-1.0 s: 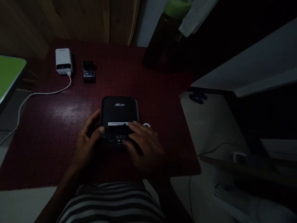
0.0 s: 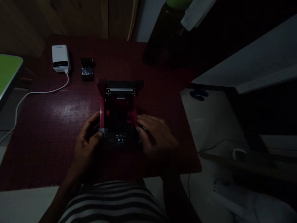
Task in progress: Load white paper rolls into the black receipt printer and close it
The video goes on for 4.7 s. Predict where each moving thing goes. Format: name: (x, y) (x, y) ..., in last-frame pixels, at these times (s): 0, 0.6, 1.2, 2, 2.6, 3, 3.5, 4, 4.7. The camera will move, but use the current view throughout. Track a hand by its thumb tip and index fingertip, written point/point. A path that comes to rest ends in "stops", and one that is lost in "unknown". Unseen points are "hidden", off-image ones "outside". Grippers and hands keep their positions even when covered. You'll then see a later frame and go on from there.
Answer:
paper roll with white end: (147, 126) (147, 126) (147, 126) (147, 126) (103, 119) hidden hidden hidden hidden
left hand: (103, 129)/(101, 112) (102, 131)/(100, 113) (102, 130)/(100, 112) (101, 130)/(100, 113) (101, 131)/(100, 114) (101, 131)/(100, 114) (97, 121)/(94, 105) (104, 110)/(102, 105) (106, 123)/(101, 105)
right hand: (139, 125)/(133, 122) (119, 117)/(112, 116) (150, 104)/(155, 100) (143, 129)/(144, 122) (121, 121)/(113, 118) (120, 115)/(115, 117) (126, 126)/(110, 125) (129, 136)/(119, 133) (127, 136)/(120, 128)

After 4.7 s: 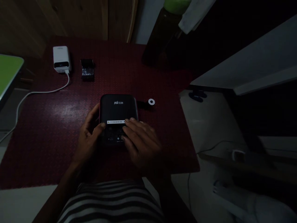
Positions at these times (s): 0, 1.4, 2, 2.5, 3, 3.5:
paper roll with white end: hidden hidden (112, 114) (155, 126) (145, 126) (145, 126)
paper roll with white end: (151, 102) (151, 102) (151, 102) (151, 102) (151, 102) (181, 108)
left hand: (105, 122)/(101, 104) (102, 130)/(99, 110) stops
right hand: (126, 135)/(119, 127) (133, 121)/(124, 114) (118, 117)/(113, 115) (152, 130)/(152, 121) (155, 121)/(157, 110) (161, 116)/(160, 104)

